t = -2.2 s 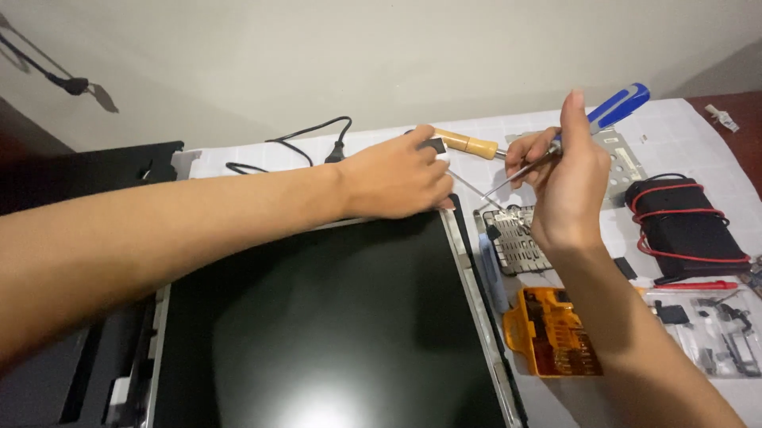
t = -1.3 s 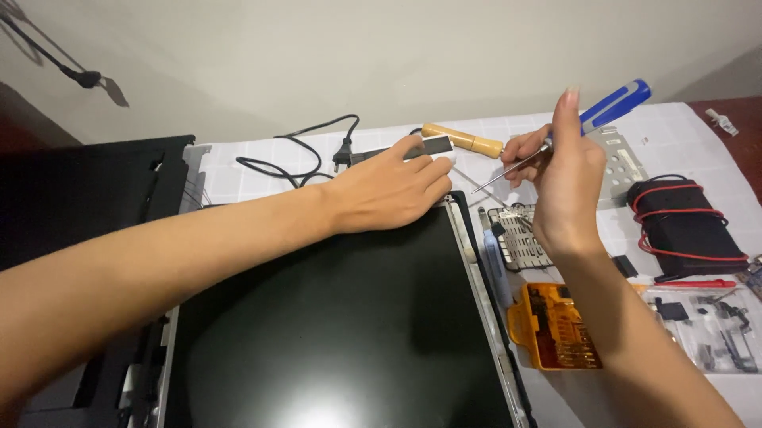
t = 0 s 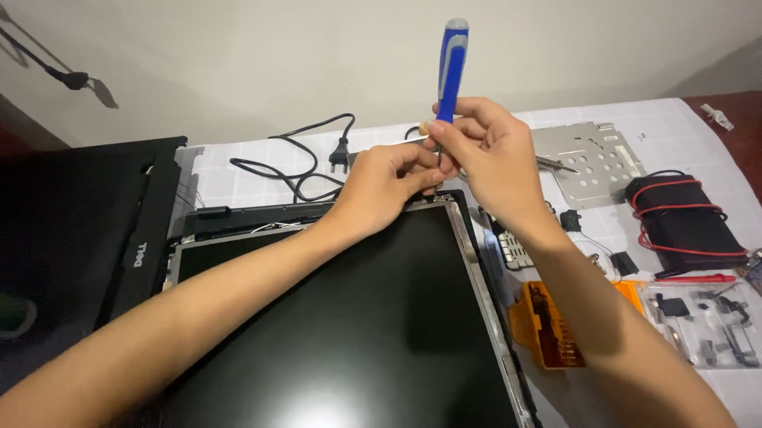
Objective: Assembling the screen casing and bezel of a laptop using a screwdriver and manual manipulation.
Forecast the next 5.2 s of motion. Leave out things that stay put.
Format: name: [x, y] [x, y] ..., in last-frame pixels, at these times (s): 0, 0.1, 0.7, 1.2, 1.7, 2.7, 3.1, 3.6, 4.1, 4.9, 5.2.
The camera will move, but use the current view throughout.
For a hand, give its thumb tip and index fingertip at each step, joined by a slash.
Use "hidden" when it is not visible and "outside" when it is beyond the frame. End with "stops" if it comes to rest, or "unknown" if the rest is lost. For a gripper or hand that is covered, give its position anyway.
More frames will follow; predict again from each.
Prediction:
blue and grey screwdriver: [446, 109] [446, 109] [445, 108] [446, 109] [444, 108] [409, 102] stops
left hand: [437, 174]/[443, 170] [438, 176]/[444, 170] [440, 176]/[442, 168] [443, 181]/[441, 173] [438, 177]/[439, 171] [425, 162]/[423, 162] stops
right hand: [432, 124]/[434, 107] [433, 124]/[435, 108] [434, 123]/[433, 108] [435, 127]/[439, 108] [435, 126]/[436, 112] [441, 193]/[443, 197] [438, 195]/[447, 198] [439, 193]/[446, 198] [445, 189]/[450, 200] [437, 195]/[448, 199] [443, 187]/[439, 191]

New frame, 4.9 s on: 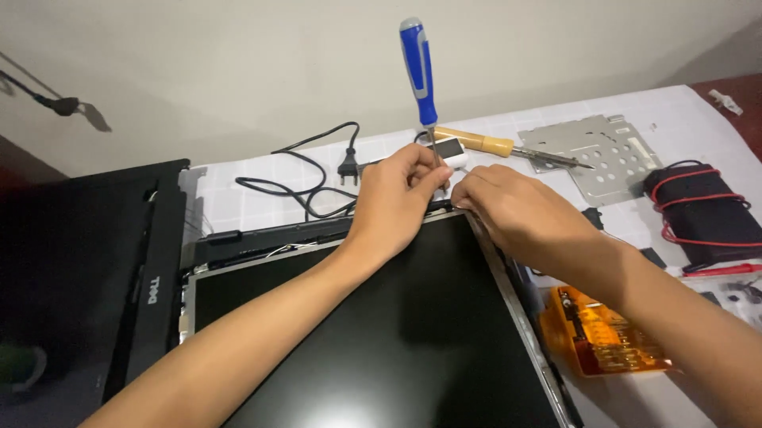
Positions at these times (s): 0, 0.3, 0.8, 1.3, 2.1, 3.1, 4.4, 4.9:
blue and grey screwdriver: [426, 108] [428, 106] [432, 105] [433, 106] [429, 106] [457, 107] [538, 160] [544, 182]
left hand: [447, 172]/[441, 173] [447, 169]/[444, 170] [448, 168]/[445, 170] [446, 167]/[444, 169] [443, 169]/[440, 170] [458, 175]/[460, 172] [464, 156]/[450, 180] [463, 156]/[451, 180]
right hand: [460, 205]/[471, 208] [468, 196]/[463, 201] [467, 197]/[460, 199] [466, 202]/[460, 204] [466, 200]/[458, 215] [470, 169]/[462, 135] [507, 171]/[516, 160] [498, 199]/[511, 180]

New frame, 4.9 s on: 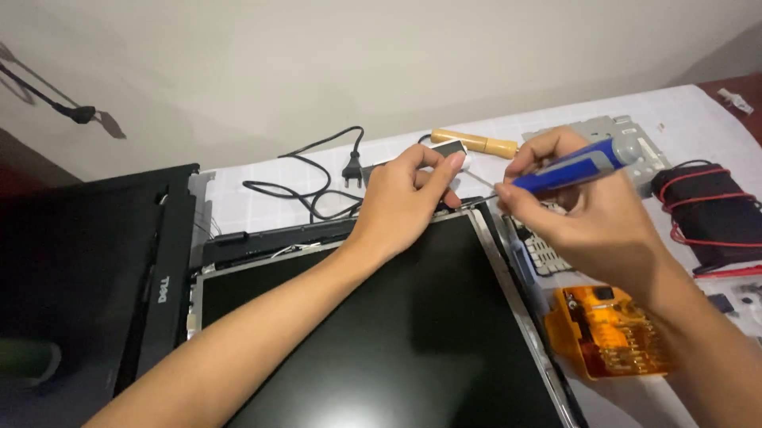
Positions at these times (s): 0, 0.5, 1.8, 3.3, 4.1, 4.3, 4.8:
blue and grey screwdriver: [542, 181] [551, 206] [538, 181] [544, 142] [550, 139] [535, 143] [521, 129]
left hand: [461, 156]/[450, 180] [468, 161]/[458, 184] [463, 156]/[461, 184] [458, 160]/[458, 170] [450, 167]/[450, 179] [449, 167]/[450, 179] [438, 150]/[448, 166]
right hand: [496, 198]/[509, 179] [511, 228]/[500, 240] [505, 202]/[519, 209] [502, 149]/[502, 157] [506, 145]/[505, 155] [491, 150]/[496, 162] [479, 144]/[480, 153]

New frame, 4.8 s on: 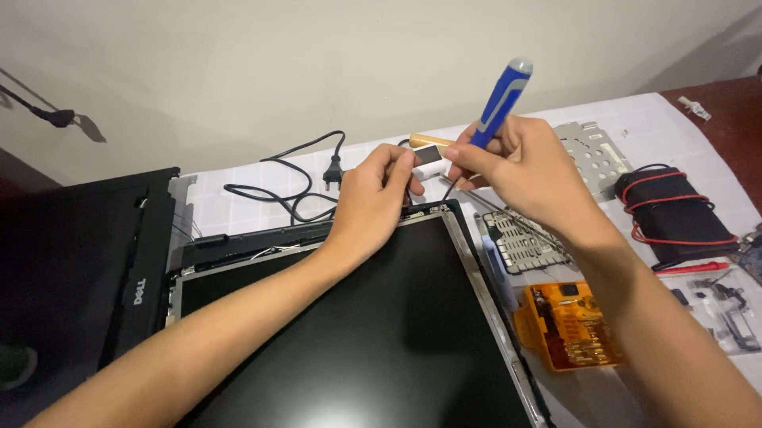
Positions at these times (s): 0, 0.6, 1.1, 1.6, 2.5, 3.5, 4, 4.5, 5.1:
blue and grey screwdriver: [483, 134] [532, 120] [510, 219] [390, 294] [372, 292] [369, 291] [368, 291] [365, 281] [364, 267]
left hand: [409, 154]/[420, 169] [417, 177]/[418, 175] [575, 235]/[573, 208] [423, 313]/[440, 286] [399, 304]/[420, 288] [387, 301]/[414, 287] [385, 304]/[414, 287] [391, 292]/[411, 275] [389, 278]/[410, 267]
right hand: [446, 148]/[448, 157] [496, 127]/[492, 130] [505, 281]/[497, 264] [579, 305]/[574, 300] [533, 233]/[530, 244] [447, 194]/[442, 199] [445, 201]/[436, 201] [439, 216]/[438, 197] [436, 231]/[439, 196]

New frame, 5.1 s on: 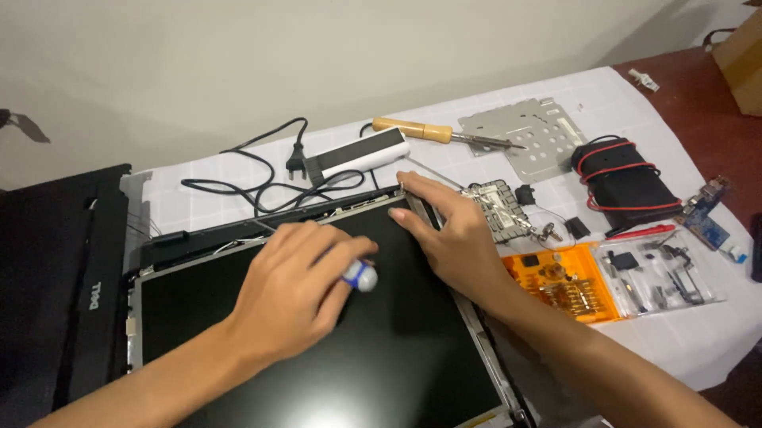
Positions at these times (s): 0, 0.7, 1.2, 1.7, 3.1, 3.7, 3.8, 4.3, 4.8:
blue and grey screwdriver: [323, 254] [335, 194] [346, 184] [350, 177] [355, 178] [359, 181] [358, 180] [356, 184] [363, 177]
left hand: [349, 264]/[369, 251] [369, 204]/[374, 191] [372, 205]/[382, 184] [373, 196]/[383, 182] [381, 201]/[391, 180] [388, 199]/[383, 182] [389, 197]/[379, 186] [387, 196]/[382, 190] [383, 194]/[398, 197]
right hand: [396, 214]/[399, 179] [382, 216]/[382, 188] [387, 216]/[389, 187] [389, 216]/[395, 186] [389, 221]/[399, 186] [418, 196]/[402, 191] [417, 190]/[402, 190] [421, 163]/[416, 166] [501, 110]/[498, 110]

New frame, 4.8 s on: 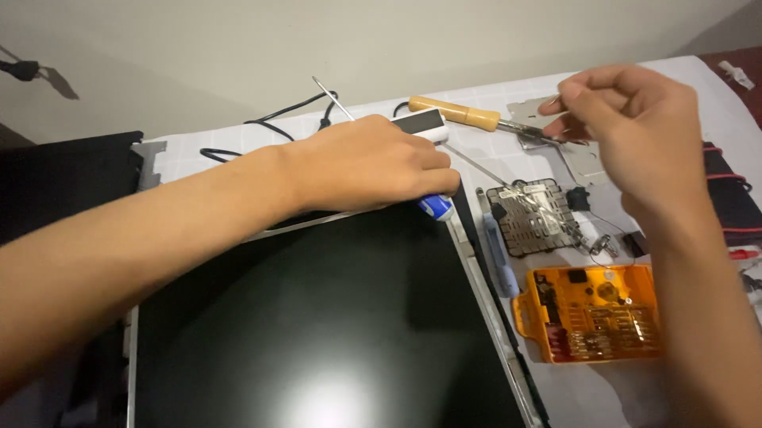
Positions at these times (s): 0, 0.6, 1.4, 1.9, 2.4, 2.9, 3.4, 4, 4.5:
blue and grey screwdriver: [393, 156] [393, 169] [385, 152] [397, 154] [410, 165] [361, 169] [161, 249] outside outside
laptop screen assembly: [312, 333] [315, 325] [317, 330] [321, 329] [327, 322] [331, 328] [342, 347] stops
left hand: [413, 178]/[431, 183] [418, 172]/[427, 184] [418, 172]/[408, 173] [421, 175]/[424, 175] [437, 184]/[447, 178] [364, 180]/[376, 174] [226, 262]/[208, 223] outside outside
right hand: [566, 89]/[562, 89] [528, 155]/[522, 164] [495, 154]/[489, 156] [466, 179]/[454, 163] [464, 220]/[465, 205] [468, 190]/[459, 189] [465, 189]/[456, 192] [480, 194]/[471, 189] [466, 190]/[457, 185]

